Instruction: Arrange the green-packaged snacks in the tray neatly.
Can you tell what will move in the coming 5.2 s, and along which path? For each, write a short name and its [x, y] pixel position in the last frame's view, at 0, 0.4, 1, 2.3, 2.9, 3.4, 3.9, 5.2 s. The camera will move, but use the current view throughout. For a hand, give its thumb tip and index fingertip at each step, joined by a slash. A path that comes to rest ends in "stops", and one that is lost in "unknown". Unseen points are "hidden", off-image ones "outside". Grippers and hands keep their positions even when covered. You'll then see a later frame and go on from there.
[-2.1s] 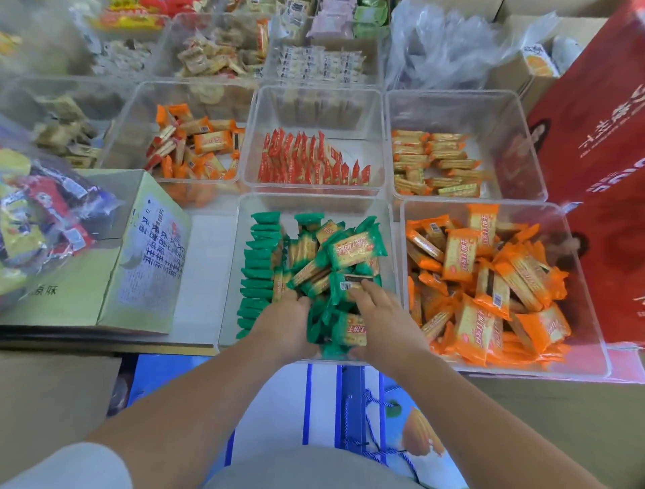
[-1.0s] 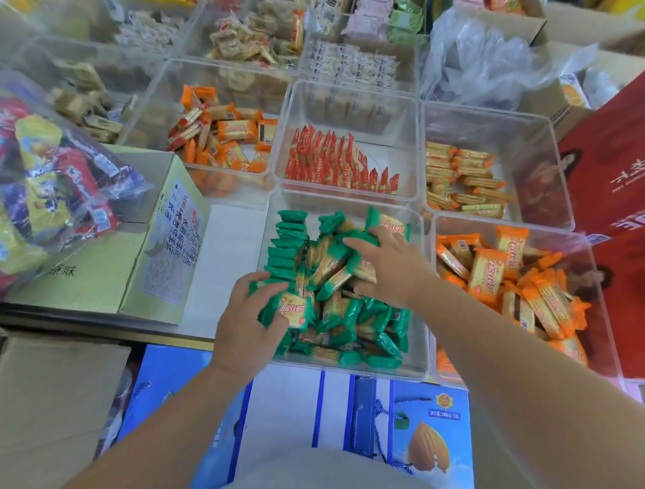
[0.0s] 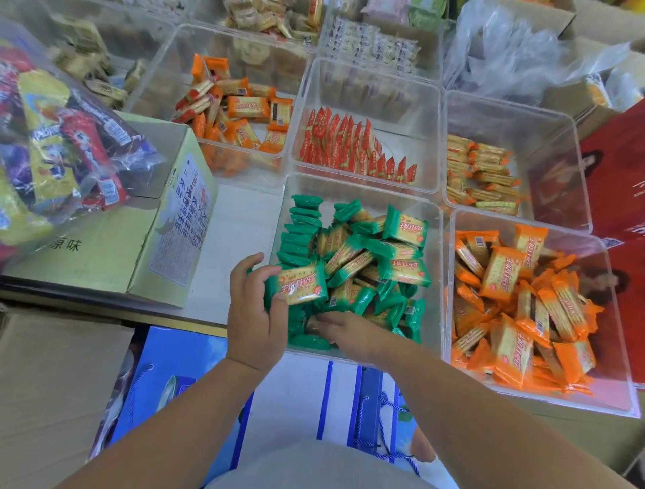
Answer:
bunch of green cracker packets: [298, 285] [299, 285] [302, 292] [305, 298] [299, 287] [300, 290] [302, 290] [286, 283]
left hand: [274, 290]/[275, 268] [278, 289]/[280, 269] [293, 301]/[296, 277] [291, 301]/[298, 280] [280, 292]/[281, 271] [287, 295]/[290, 272] [288, 297]/[291, 273] [265, 285]/[258, 255]
right hand: [318, 324]/[314, 322] [344, 327]/[298, 318] [343, 325]/[316, 327] [381, 331]/[361, 324] [346, 332]/[345, 322] [359, 328]/[351, 324] [343, 334]/[338, 324] [334, 307]/[312, 287]

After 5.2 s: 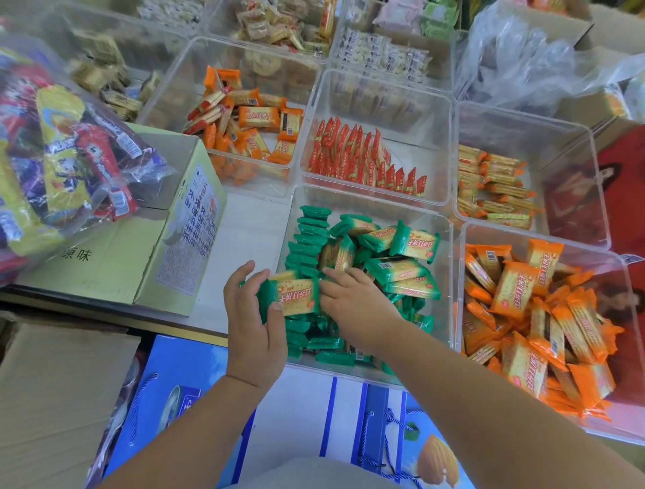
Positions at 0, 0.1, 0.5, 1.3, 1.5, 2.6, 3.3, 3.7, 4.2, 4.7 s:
bunch of green cracker packets: [291, 296] [287, 295] [275, 300] [294, 308] [299, 315] [278, 296] [283, 296] [302, 304] [343, 320] [340, 333]
green cracker packet with red lettering: [415, 243] [415, 243] [415, 243] [409, 214] [400, 220] [405, 244] stops
green cracker packet: hidden hidden hidden hidden hidden hidden hidden hidden [370, 325] [386, 328]
left hand: [270, 298]/[264, 267] [264, 300]/[258, 269] [247, 305]/[262, 277] [267, 311]/[285, 289] [276, 317]/[293, 295] [251, 307]/[258, 278] [256, 305]/[265, 278] [284, 308]/[297, 285] [335, 333]/[362, 285] [356, 357]/[343, 311]
right hand: [340, 320]/[319, 299] [339, 315]/[321, 297] [336, 318]/[310, 302] [406, 234]/[419, 208] [401, 235]/[408, 208] [332, 321]/[311, 306] [340, 312]/[327, 296] [360, 320]/[341, 309] [400, 343]/[373, 324] [401, 327]/[411, 314]

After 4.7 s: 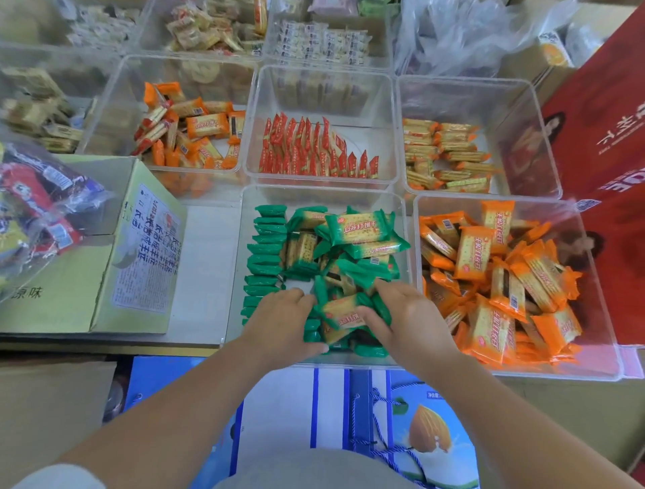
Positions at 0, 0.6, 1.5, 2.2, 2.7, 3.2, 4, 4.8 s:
green cracker packet: [346, 313] [333, 307] [297, 277] [303, 274] [306, 274] [301, 269] [294, 281] hidden
left hand: [327, 345]/[312, 303] [304, 339]/[302, 305] [298, 335]/[298, 297] [301, 331]/[285, 312] [298, 331]/[292, 275] [290, 333]/[298, 305] [282, 322]/[276, 290] [304, 318]/[289, 270]
right hand: [358, 309]/[370, 295] [334, 335]/[344, 310] [300, 287]/[307, 279] [312, 283]/[312, 263] [302, 278]/[312, 261] [302, 272]/[296, 257] [292, 273]/[293, 276] [307, 242]/[297, 243]

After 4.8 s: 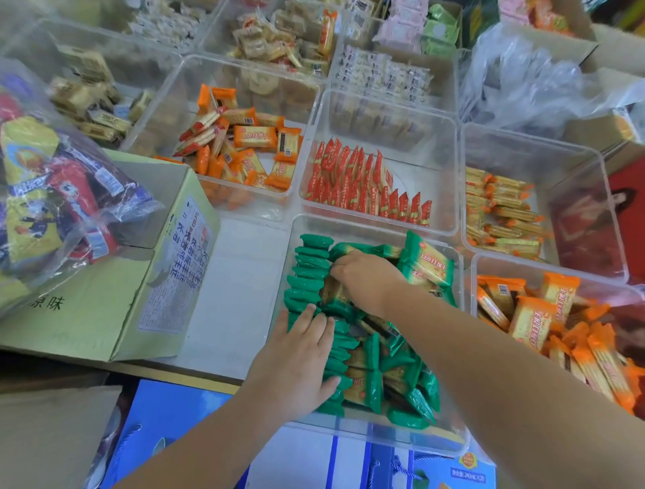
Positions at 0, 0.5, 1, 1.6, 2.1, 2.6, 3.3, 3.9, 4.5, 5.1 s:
left hand: [340, 372]/[328, 313] [341, 373]/[329, 313] [341, 371]/[330, 314] [341, 372]/[331, 320] [344, 372]/[341, 318] [344, 372]/[342, 317] [344, 373]/[337, 315] [345, 370]/[337, 302] [338, 372]/[339, 289] [328, 382]/[339, 292]
right hand: [349, 283]/[337, 281] [353, 292]/[319, 275] [355, 288]/[325, 275] [363, 297]/[342, 274] [361, 298]/[338, 268] [356, 323]/[331, 276] [344, 323]/[345, 261] [336, 305]/[337, 274] [368, 282]/[363, 271] [367, 287]/[360, 276]

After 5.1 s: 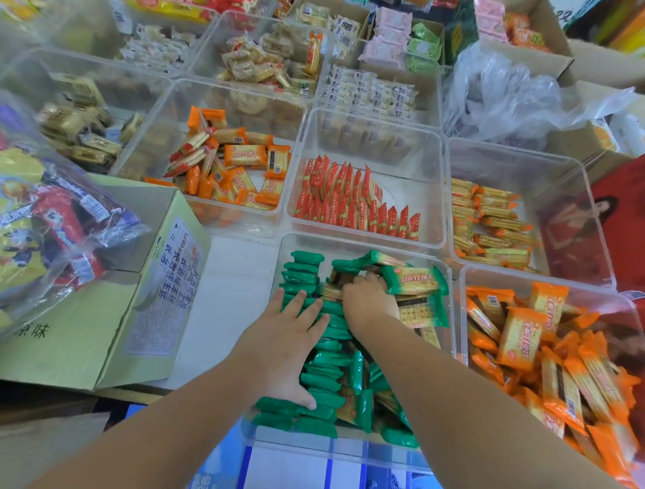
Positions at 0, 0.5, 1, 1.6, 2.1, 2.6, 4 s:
green cracker packet with red lettering: [414, 280] [414, 280] [414, 280] [414, 280] [394, 282] [400, 286] [416, 291]
left hand: [319, 402]/[329, 308] [320, 400]/[328, 307] [322, 400]/[328, 305] [321, 400]/[331, 304] [320, 402]/[330, 306] [357, 331]/[351, 285] [324, 272]/[335, 271]
right hand: [358, 301]/[351, 291] [331, 295]/[337, 279] [340, 286]/[338, 265] [334, 302]/[324, 273] [390, 291]/[398, 269] [394, 294]/[399, 276] [409, 294]/[412, 280]

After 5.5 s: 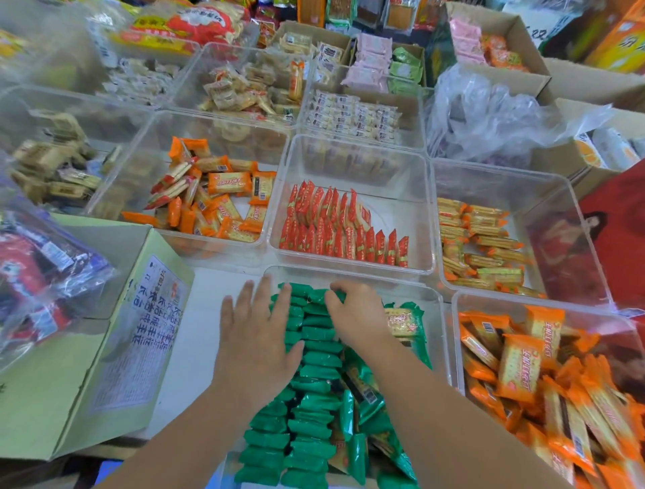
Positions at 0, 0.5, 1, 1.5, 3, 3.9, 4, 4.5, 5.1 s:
left hand: [303, 338]/[282, 283] [288, 329]/[252, 274] [279, 332]/[251, 275] [277, 324]/[251, 276] [277, 407]/[273, 354] [328, 454]/[331, 417] [326, 454]/[332, 418] [332, 466]/[323, 444] outside/[325, 466]
right hand: [328, 288]/[331, 279] [326, 277]/[321, 301] [319, 288]/[324, 315] [339, 309]/[335, 313] [352, 429]/[352, 403] [381, 467]/[371, 455] [380, 475]/[369, 457] [388, 469]/[375, 466] [407, 466]/[396, 459]

